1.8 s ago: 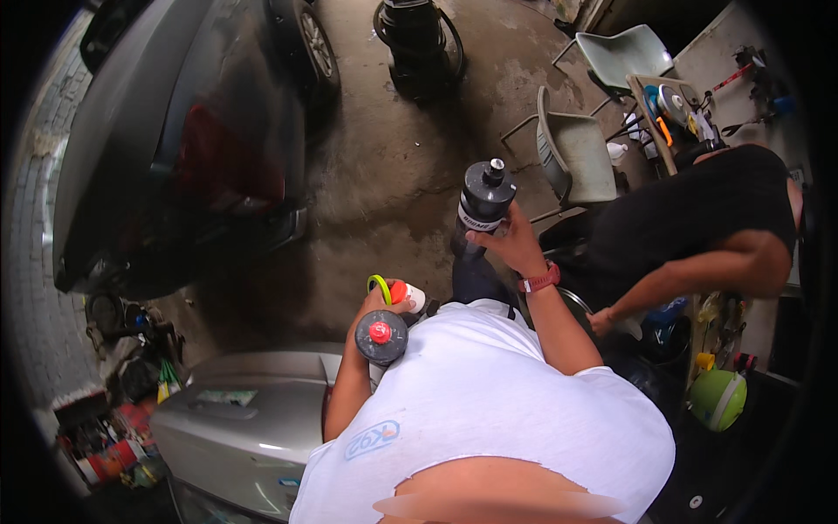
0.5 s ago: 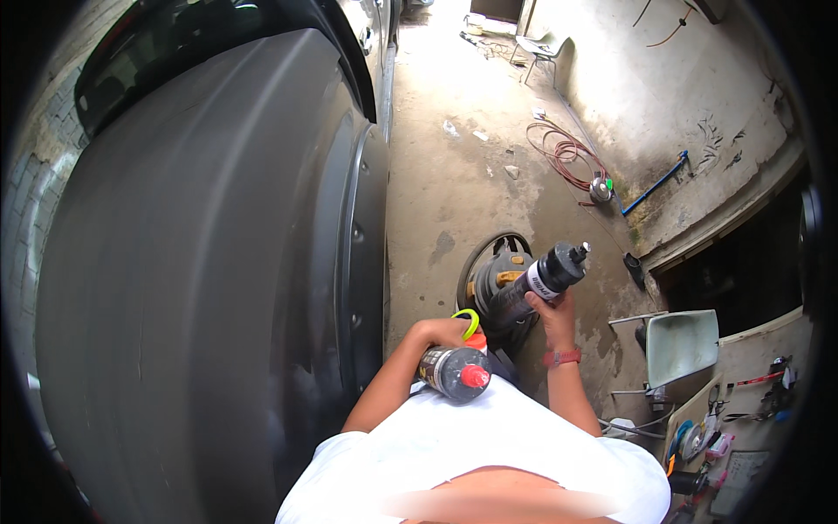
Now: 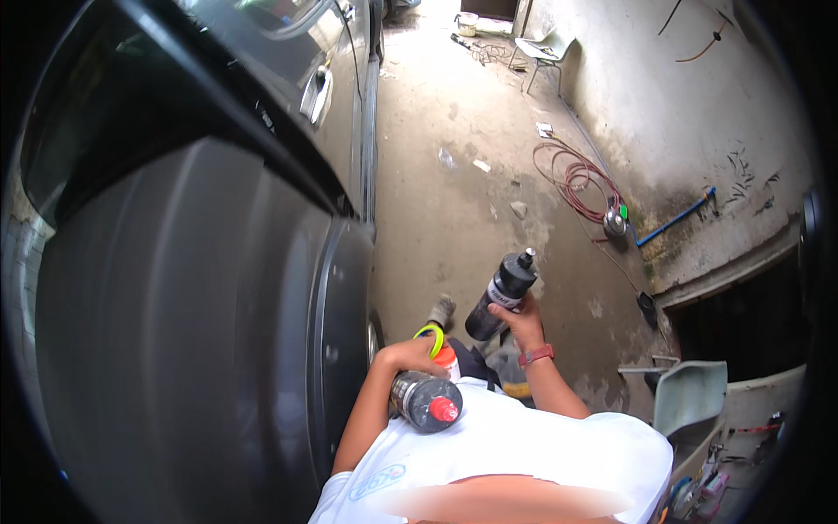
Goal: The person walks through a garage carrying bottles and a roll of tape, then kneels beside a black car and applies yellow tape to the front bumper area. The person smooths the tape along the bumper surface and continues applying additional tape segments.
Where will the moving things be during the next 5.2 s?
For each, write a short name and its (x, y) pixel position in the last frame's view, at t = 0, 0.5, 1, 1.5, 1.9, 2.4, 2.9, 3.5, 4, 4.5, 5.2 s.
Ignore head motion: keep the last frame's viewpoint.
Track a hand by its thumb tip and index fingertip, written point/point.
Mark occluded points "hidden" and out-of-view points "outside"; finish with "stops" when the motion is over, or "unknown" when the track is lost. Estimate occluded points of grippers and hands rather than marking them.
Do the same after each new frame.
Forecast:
black squeeze bottle with white-tipped nozzle: (501, 295) (477, 125) (465, 43) (458, 16) (472, 2) outside outside (538, 27) (537, 40) (541, 46) (549, 49)
dark polish bottle with red cap: (422, 398) (428, 147) (418, 47) outside outside outside outside (538, 2) (541, 15) stops
small white jar with orange lid: (445, 360) (438, 193) (435, 99) hidden hidden hidden (464, 27) (460, 36) (476, 14) (486, 24) (488, 16)
roll of neon yellow tape: (428, 341) (416, 183) hidden hidden hidden (481, 10) (456, 25) (452, 32) (469, 10) (478, 19) (481, 11)
left hand: (444, 377)/(439, 355) (441, 194)/(434, 193) (435, 92)/(433, 98) (453, 48)/(451, 53) (470, 27)/(470, 33) (490, 11)/(491, 15) (469, 27)/(459, 29) (464, 34)/(453, 36) (480, 14)/(471, 14) (490, 24)/(481, 24) (492, 16)/(483, 15)
right hand: (490, 305)/(506, 283) (467, 136)/(477, 123) (461, 48)/(459, 41) (463, 18)/(450, 13) (478, 4)/outside outside (516, 1)/outside (535, 24)/(547, 27) (534, 38)/(545, 41) (538, 42)/(549, 46) (547, 45)/(558, 51)

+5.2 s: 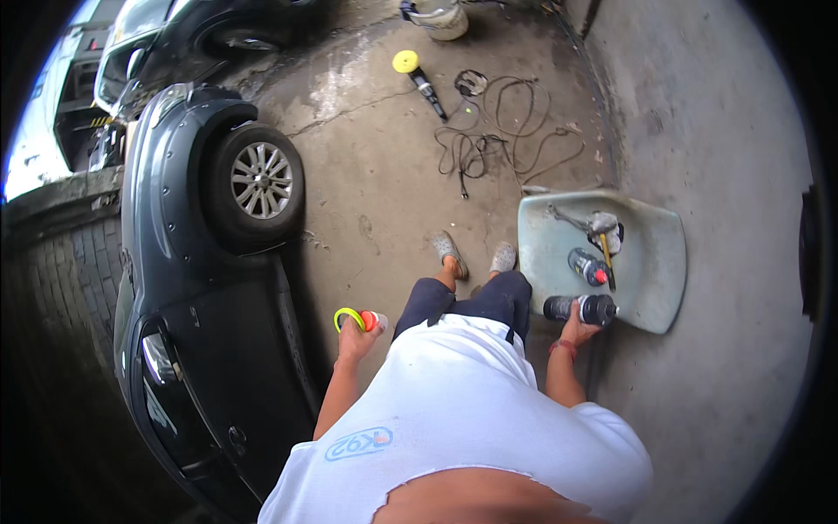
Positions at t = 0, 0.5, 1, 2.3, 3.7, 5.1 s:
black squeeze bottle with white-tipped nozzle: (577, 309) (589, 294) (593, 289) hidden hidden hidden
small white jar with orange lid: (373, 322) (355, 339) (373, 321) (270, 119) (131, 166) hidden
roll of neon yellow tape: (348, 321) (337, 340) (349, 322) (272, 170) (228, 61) (235, 16)
left hand: (381, 328)/(362, 317) (368, 342)/(354, 332) (380, 326)/(363, 315) (280, 171)/(281, 168) (130, 159)/(121, 166) unknown
right hand: (577, 300)/(602, 314) (585, 288)/(606, 309) (578, 284)/(583, 302) (286, 137)/(291, 112) (222, 65)/(227, 57) (234, 18)/(238, 16)

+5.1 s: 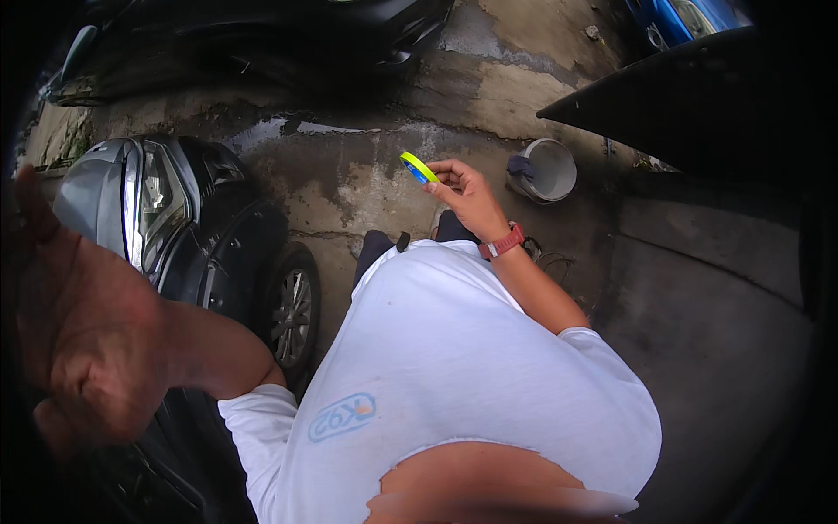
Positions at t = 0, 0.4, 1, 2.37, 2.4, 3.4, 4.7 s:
roll of neon yellow tape: (419, 169) (490, 143) (485, 105) (461, 158) stops
right hand: (427, 187)/(424, 171) (498, 157)/(493, 144) (510, 119)/(497, 104) (474, 184)/(457, 162) (474, 183)/(457, 161) (482, 188)/(464, 169) (474, 181)/(458, 167)

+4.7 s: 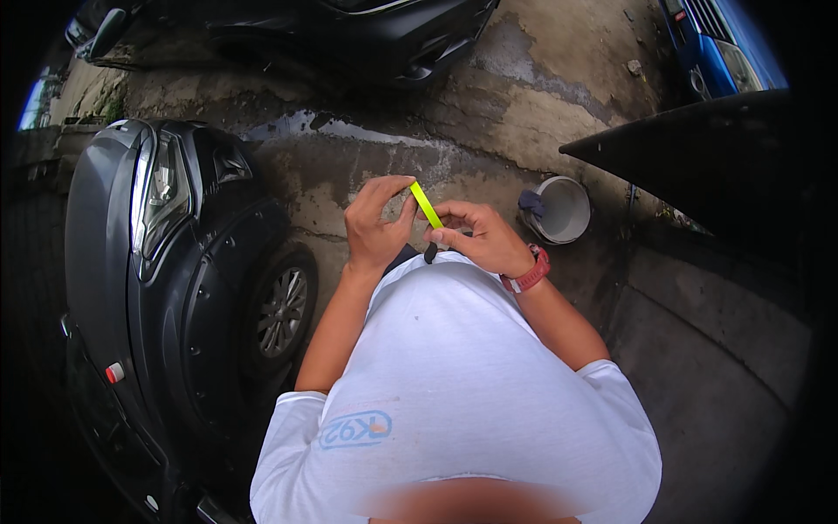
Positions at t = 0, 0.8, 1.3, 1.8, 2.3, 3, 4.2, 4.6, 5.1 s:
roll of neon yellow tape: (426, 207) (423, 203) (425, 206) (423, 207) (422, 205) (438, 195) (455, 185) (453, 191) (451, 192)
left hand: (405, 193)/(406, 176) (405, 191)/(405, 175) (408, 192)/(407, 177) (406, 190)/(404, 178) (413, 199)/(413, 195) (434, 211)/(420, 192) (446, 204)/(433, 192) (445, 208)/(433, 192) (444, 210)/(431, 197)
right hand: (434, 237)/(423, 218) (434, 235)/(422, 213) (434, 237)/(422, 216) (433, 237)/(420, 217) (431, 236)/(417, 208) (437, 227)/(433, 201) (443, 216)/(440, 194) (442, 219)/(438, 200) (439, 223)/(435, 201)

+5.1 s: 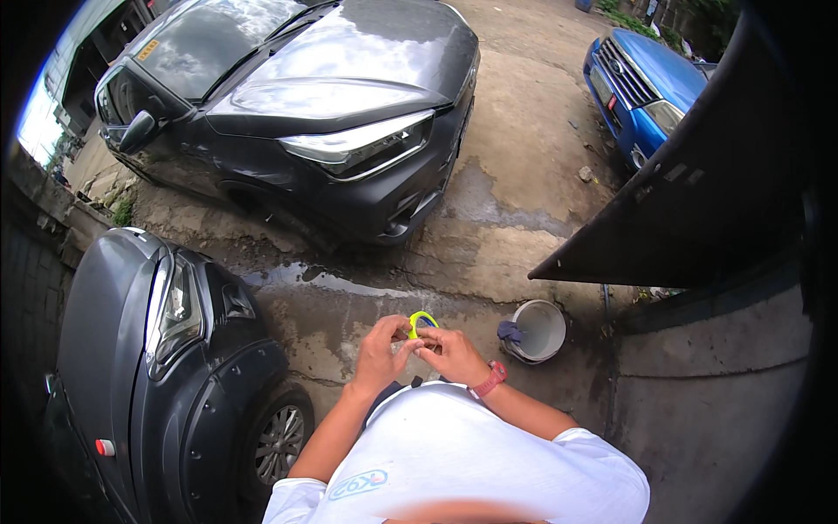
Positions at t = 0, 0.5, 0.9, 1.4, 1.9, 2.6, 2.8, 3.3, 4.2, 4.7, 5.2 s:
left hand: (420, 342)/(409, 333) (418, 341)/(407, 329) (417, 341)/(405, 328) (417, 338)/(405, 329) (419, 340)/(409, 329) (419, 339)/(408, 330) (420, 340)/(409, 331) (417, 339)/(407, 330) (414, 339)/(407, 327) (402, 337)/(402, 330) (405, 335)/(401, 333)

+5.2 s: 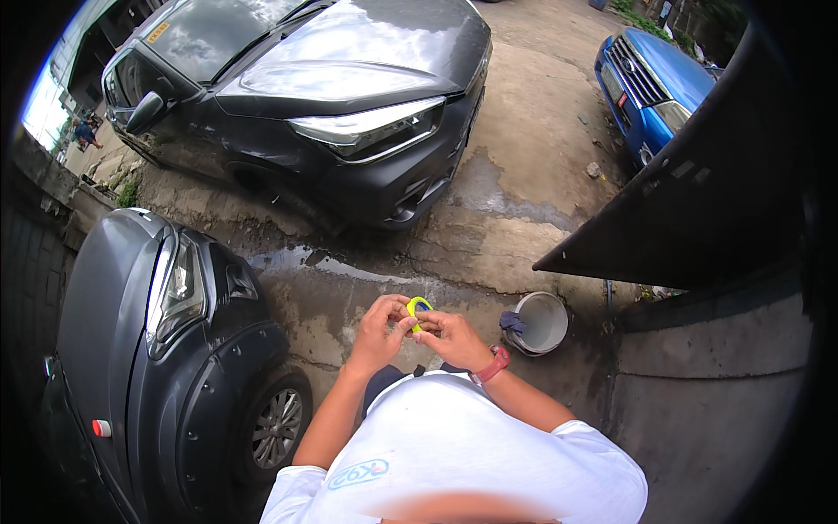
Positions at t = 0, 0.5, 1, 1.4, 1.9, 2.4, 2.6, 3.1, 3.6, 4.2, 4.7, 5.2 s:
roll of neon yellow tape: (420, 313) (412, 325) (414, 292) (215, 179) (398, 249) (431, 262) (429, 260) (417, 252) (413, 253) (405, 237) (405, 235) (394, 223)
left hand: (410, 316)/(406, 314) (397, 307)/(389, 308) (349, 326)/(344, 325) (381, 352)/(375, 346) (373, 356)/(366, 356) (417, 265)/(414, 263) (418, 265)/(417, 264) (403, 249)/(404, 251) (387, 236)/(384, 232) (392, 216)/(394, 214) (392, 214)/(391, 211) (388, 193)/(390, 190)
right hand: (415, 334)/(411, 315) (417, 327)/(415, 329) (403, 281)/(399, 282) (194, 214)/(201, 158) (396, 250)/(397, 250) (431, 264)/(430, 251) (429, 263)/(428, 252) (418, 255)/(414, 247) (410, 252)/(407, 253) (403, 234)/(401, 236) (403, 231)/(401, 235) (388, 208)/(387, 214)

